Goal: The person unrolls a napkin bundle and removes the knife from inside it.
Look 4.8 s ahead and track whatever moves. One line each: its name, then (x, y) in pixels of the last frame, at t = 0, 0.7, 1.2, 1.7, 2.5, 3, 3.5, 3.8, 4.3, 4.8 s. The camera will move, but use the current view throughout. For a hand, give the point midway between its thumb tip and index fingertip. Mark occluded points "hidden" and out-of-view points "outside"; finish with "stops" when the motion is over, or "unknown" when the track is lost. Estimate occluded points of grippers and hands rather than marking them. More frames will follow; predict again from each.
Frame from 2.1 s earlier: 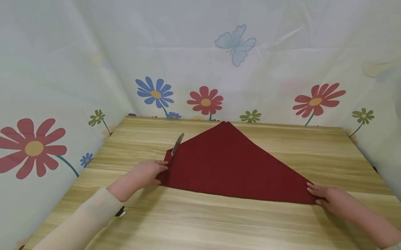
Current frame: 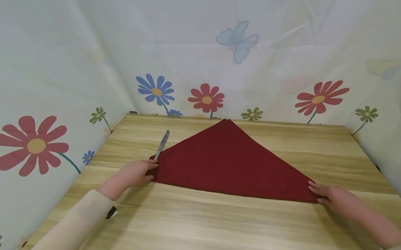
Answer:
silver table knife: (160, 149) (160, 149) (155, 148) (152, 150) (149, 149) (146, 149) stops
left hand: (154, 169) (152, 167) (143, 164) (137, 164) (136, 166) (132, 165) (132, 167) (129, 166) (121, 168) (128, 158)

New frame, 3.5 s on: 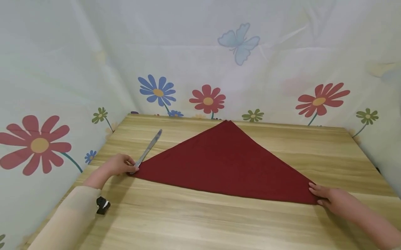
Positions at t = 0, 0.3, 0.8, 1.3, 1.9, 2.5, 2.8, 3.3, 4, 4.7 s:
silver table knife: (147, 151) (147, 151) (147, 151) (147, 151) (147, 151) (147, 151) (147, 151) (146, 146) (147, 134) (150, 133)
left hand: (134, 167) (131, 166) (122, 168) (129, 158) (139, 160) (140, 160) (140, 160) (139, 156) (142, 143) (145, 143)

